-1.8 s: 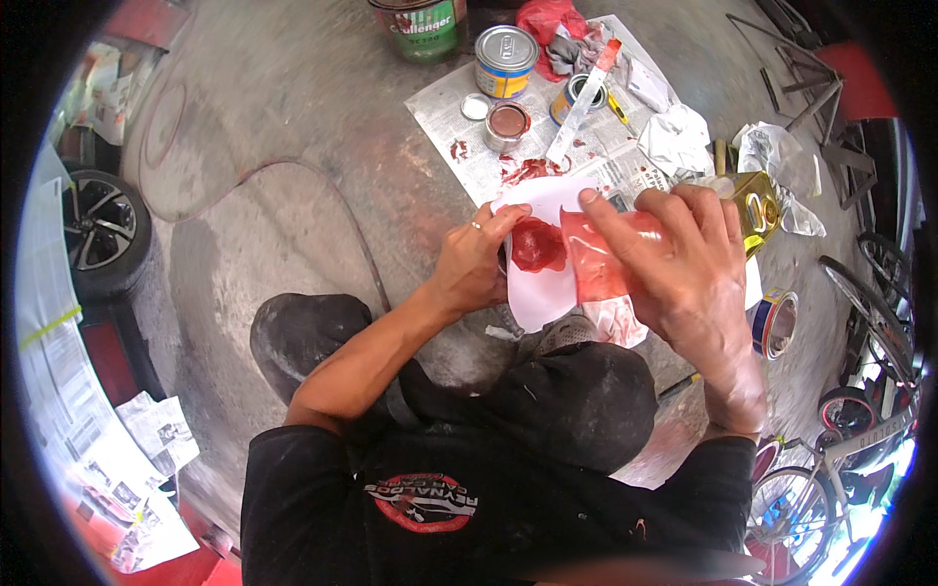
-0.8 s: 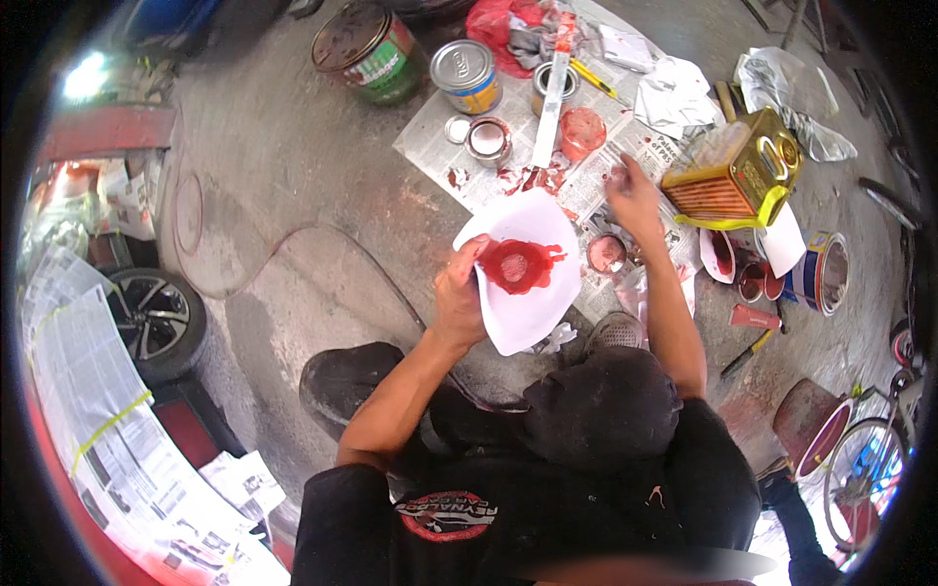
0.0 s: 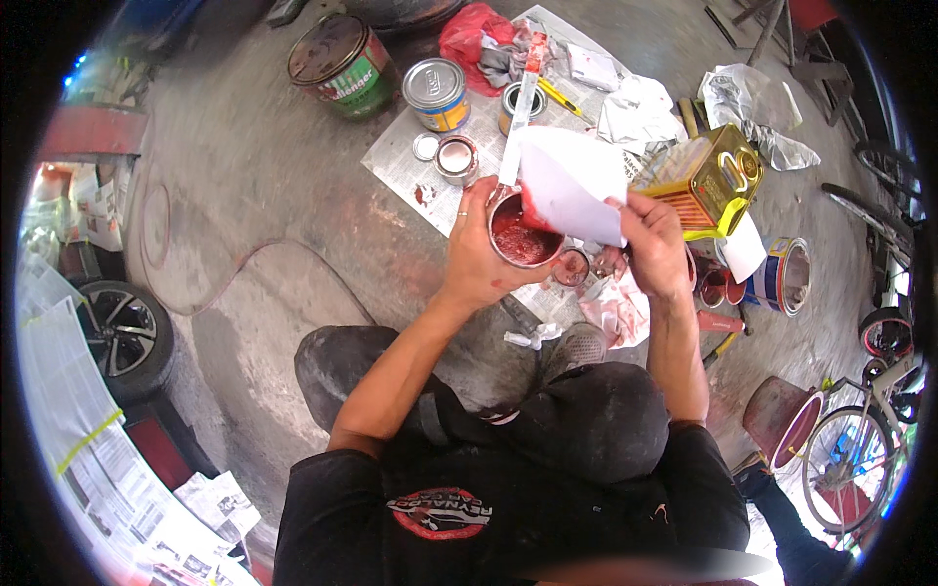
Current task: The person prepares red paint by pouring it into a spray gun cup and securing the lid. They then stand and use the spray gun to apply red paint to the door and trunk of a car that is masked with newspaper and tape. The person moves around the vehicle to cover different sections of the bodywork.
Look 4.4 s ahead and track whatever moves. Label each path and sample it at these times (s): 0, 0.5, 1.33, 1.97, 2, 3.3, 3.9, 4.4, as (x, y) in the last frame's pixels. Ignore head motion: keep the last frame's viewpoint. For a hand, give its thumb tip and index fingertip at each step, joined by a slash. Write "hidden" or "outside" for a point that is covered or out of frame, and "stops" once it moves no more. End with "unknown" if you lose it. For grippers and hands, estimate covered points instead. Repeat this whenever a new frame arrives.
metal spray gun with paint cup: (523, 237) (507, 248) (512, 256) (532, 289) (532, 288) (493, 277) (477, 258) (484, 274)
round paint-stained cup lid: (570, 267) (570, 267) (583, 261) (541, 275) (542, 274) (505, 245) (478, 224) (484, 245)
white paper cone strainer: (569, 183) (562, 141) (554, 142) stops
strip of yellow masking tape: (711, 231) (711, 231) (711, 231) (711, 231) (711, 231) (688, 232) (618, 267) (522, 271)
left hand: (552, 261)/(494, 174) (539, 285)/(503, 207) (542, 288)/(507, 205) (559, 304)/(529, 219) (560, 305)/(530, 220) (533, 294)/(500, 210) (523, 271)/(475, 190) (527, 305)/(483, 209)
right hand: (611, 204)/(594, 212) (574, 155)/(576, 169) (581, 272)/(587, 234) (564, 309)/(560, 247) (566, 309)/(561, 248) (731, 208)/(740, 200) (618, 273)/(620, 227) (528, 280)/(539, 239)

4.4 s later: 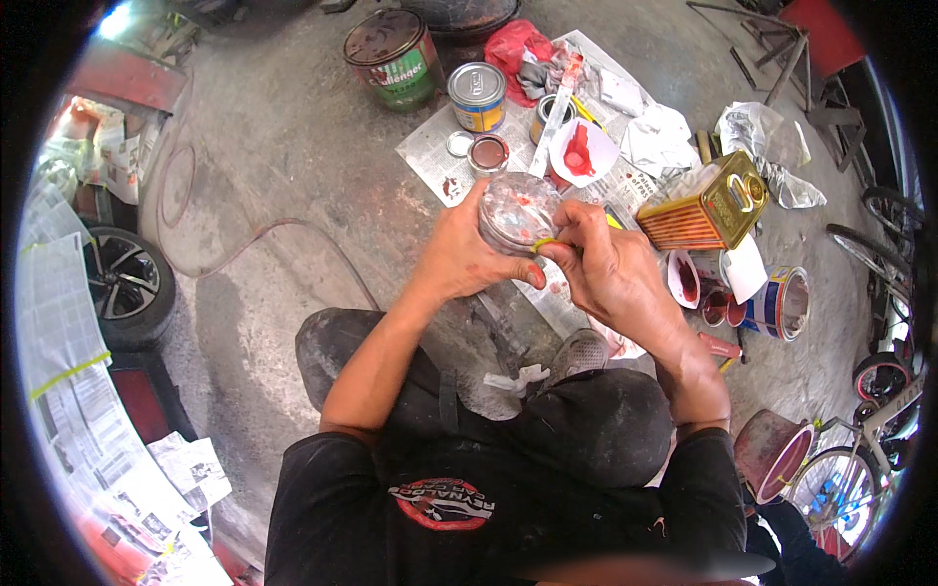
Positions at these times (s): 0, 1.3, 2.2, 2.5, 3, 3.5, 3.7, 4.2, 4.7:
metal spray gun with paint cup: (510, 246) (473, 332) (541, 319) (544, 320) (543, 311) (495, 326) (500, 269) (478, 229) (446, 246)
round paint-stained cup lid: (519, 209) (513, 266) (534, 296) (520, 298) (518, 283) (472, 233) (455, 214) (434, 199) (410, 196)
strip of yellow masking tape: (547, 245) (540, 264) (546, 239) (550, 240) (470, 197) (414, 249) (437, 236) (473, 235) (452, 241)
left hand: (548, 278)/(516, 190) (488, 333)/(468, 226) (576, 350)/(563, 241) (572, 350)/(570, 256) (571, 329)/(559, 244) (540, 283)/(529, 233) (533, 257)/(511, 197) (521, 243)/(490, 171) (486, 257)/(470, 193)
right hand: (553, 251)/(568, 210) (576, 180)/(575, 167) (517, 199)/(492, 149) (508, 174)/(505, 173) (480, 211)/(440, 160) (479, 267)/(400, 193) (502, 312)/(401, 250) (579, 318)/(511, 273) (631, 210)/(632, 152)

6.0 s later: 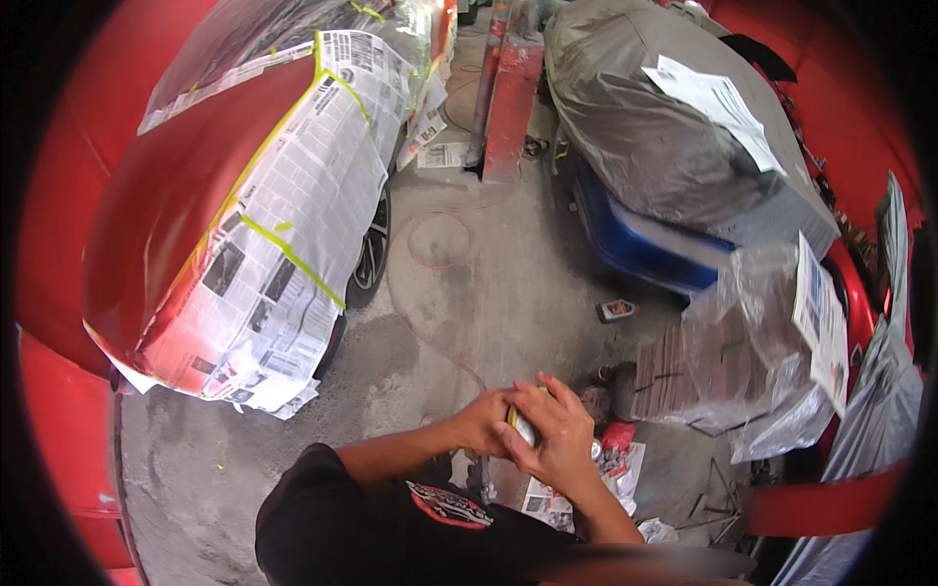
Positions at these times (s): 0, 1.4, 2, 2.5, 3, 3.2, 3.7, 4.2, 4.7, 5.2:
metal spray gun with paint cup: (513, 431) (471, 66) (469, 52) (493, 10) (501, 12) (505, 6) outside outside outside outside
round paint-stained cup lid: (525, 422) (471, 56) (476, 38) outside (511, 4) outside outside outside outside outside
strip of yellow masking tape: (513, 418) (472, 62) (476, 41) (507, 1) (510, 4) outside outside outside outside outside
long red air hose: (418, 330) (418, 330) (473, 86) (458, 50) (482, 36) (494, 22) outside outside outside outside
left hand: (524, 454)/(544, 413) (485, 58)/(472, 52) (440, 76)/(429, 77) (404, 129)/(400, 136) (430, 86)/(428, 92) (441, 86)/(439, 92) (458, 68)/(456, 72) (456, 41)/(452, 45) (492, 64)/(491, 67) (476, 55)/(476, 59)
right hand: (508, 427)/(515, 400) (473, 92)/(471, 96) (457, 56)/(464, 65) (480, 11)/(480, 18) (497, 12)/(496, 18) (502, 7)/(500, 13) outside outside outside outside

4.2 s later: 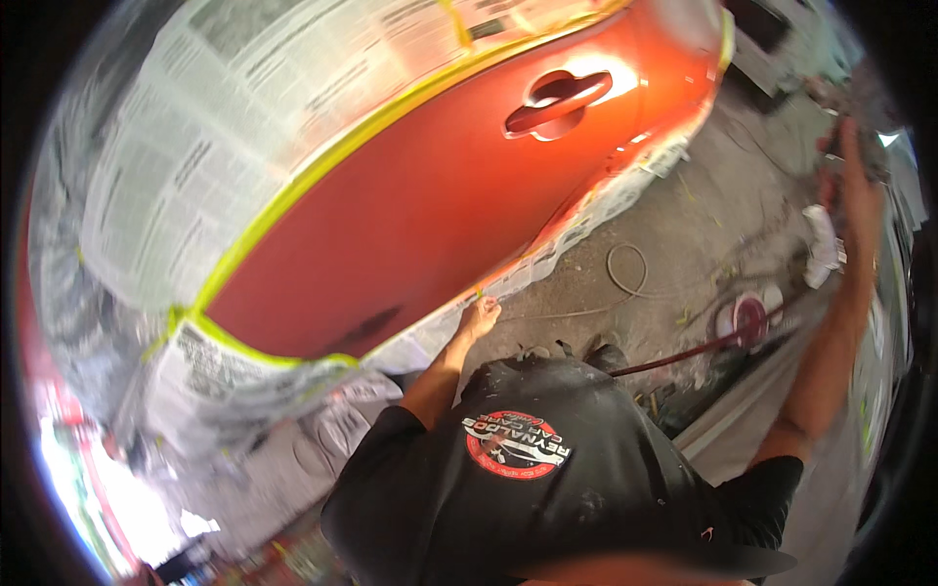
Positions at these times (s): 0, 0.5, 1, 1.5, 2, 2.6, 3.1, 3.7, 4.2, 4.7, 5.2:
metal spray gun with paint cup: (856, 125) (783, 95) (643, 101) (742, 67) (763, 71) (760, 103) (642, 154) (708, 188) (633, 231) (655, 200) (570, 187)
round paint-stained cup lid: (841, 209) (821, 57) (661, 2) (777, 41) (789, 53) (802, 68) (666, 68) (753, 145) (661, 163) (705, 130) (593, 64)
strip of yellow masking tape: (835, 212) (819, 60) (660, 7) (775, 43) (787, 55) (799, 71) (664, 73) (747, 150) (655, 172) (702, 133) (592, 68)
long red air hose: (696, 349) (741, 265) (750, 295) (732, 240) (764, 225) (734, 258) (726, 305) (681, 328) (647, 364) (644, 377) (618, 387)
left hand: (500, 306)/(494, 301) (532, 405)/(531, 402) (507, 378)/(507, 377) (506, 389)/(507, 393) (515, 380)/(513, 381) (523, 379)/(520, 379) (523, 398)/(517, 397) (522, 401)/(516, 399) (513, 408)/(507, 406) (512, 416)/(511, 418) (514, 397)/(514, 397)
right hand: (834, 119)/(826, 151) (776, 105)/(763, 117) (667, 142)/(647, 177) (728, 76)/(717, 89) (753, 77)/(737, 86) (741, 118)/(731, 127) (662, 195)/(648, 218) (690, 214)/(685, 224) (631, 271)/(630, 284) (648, 245)/(640, 254) (602, 231)/(580, 245)

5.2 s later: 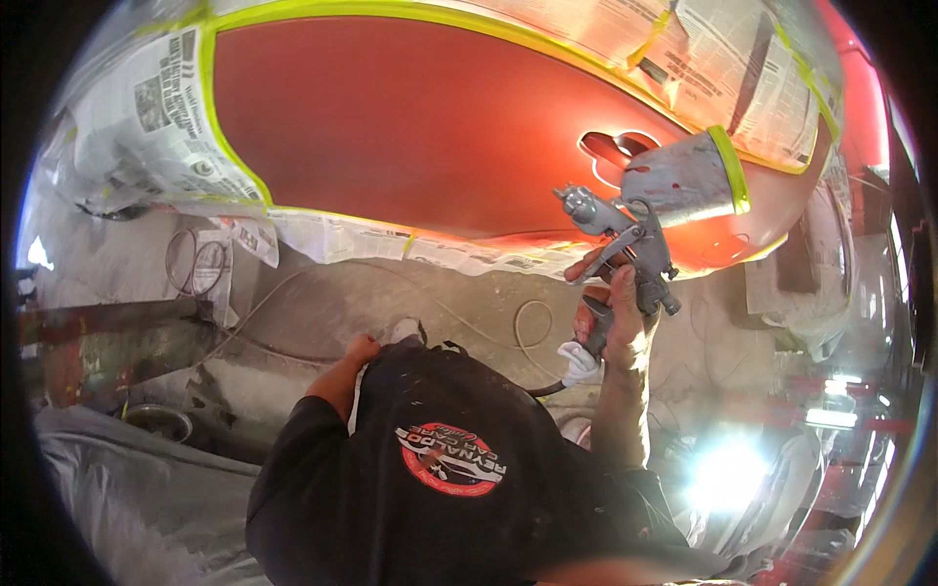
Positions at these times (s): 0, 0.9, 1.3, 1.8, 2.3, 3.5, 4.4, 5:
metal spray gun with paint cup: (633, 217) (683, 310) (626, 308) (518, 281) (576, 322) (480, 312) (679, 327) (705, 326)
round paint-stained cup lid: (730, 168) (756, 311) (696, 305) (582, 270) (623, 336) (507, 292) (710, 329) (740, 319)
strip of yellow masking tape: (727, 170) (750, 310) (689, 305) (566, 269) (611, 336) (492, 300) (701, 327) (736, 318)
long red air hose: (545, 391) (544, 395) (529, 376) (486, 364) (483, 362) (403, 357) (618, 389) (660, 390)
left hand: (377, 346)/(375, 347) (422, 359)/(402, 359) (422, 371)/(405, 341) (434, 351)/(416, 325) (431, 347)/(413, 323) (429, 350)/(413, 325) (438, 352)/(415, 340) (465, 341)/(446, 325)
right hand: (631, 263)/(593, 262) (659, 320)/(639, 326) (599, 328)/(582, 333) (498, 318)/(499, 317) (546, 321)/(543, 321) (470, 337)/(472, 331) (662, 340)/(661, 339) (701, 342)/(687, 347)

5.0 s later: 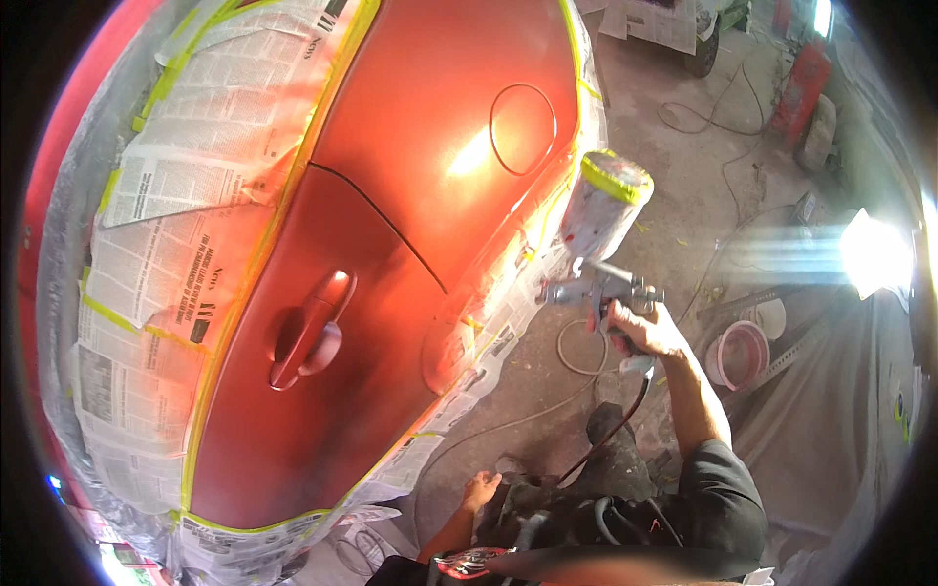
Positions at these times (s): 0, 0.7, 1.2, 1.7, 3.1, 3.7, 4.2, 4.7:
metal spray gun with paint cup: (589, 268) (544, 163) (533, 50) outside (578, 193) (522, 351) (615, 284) (545, 389)
round paint-stained cup lid: (617, 176) (546, 46) outside hidden hidden (530, 259) (668, 230) (556, 328)
strip of yellow masking tape: (611, 186) (544, 52) outside hidden hidden (525, 273) (656, 241) (550, 346)
long red air hose: (613, 429) (630, 403) (610, 354) (598, 300) (634, 409) (589, 465) (589, 423) (539, 473)
left hand: (501, 476)/(485, 473) (488, 476)/(476, 475) (490, 477)/(478, 476) (500, 473)/(486, 476) (486, 505)/(478, 505) (473, 502)/(462, 498) (485, 502)/(479, 496) (505, 507)/(491, 498)
right hand: (606, 297)/(606, 318) (573, 192)/(565, 218) (516, 81)/(521, 100) outside/(491, 5) (563, 234)/(562, 259) (545, 379)/(549, 391) (590, 306)/(594, 289) (549, 423)/(552, 419)

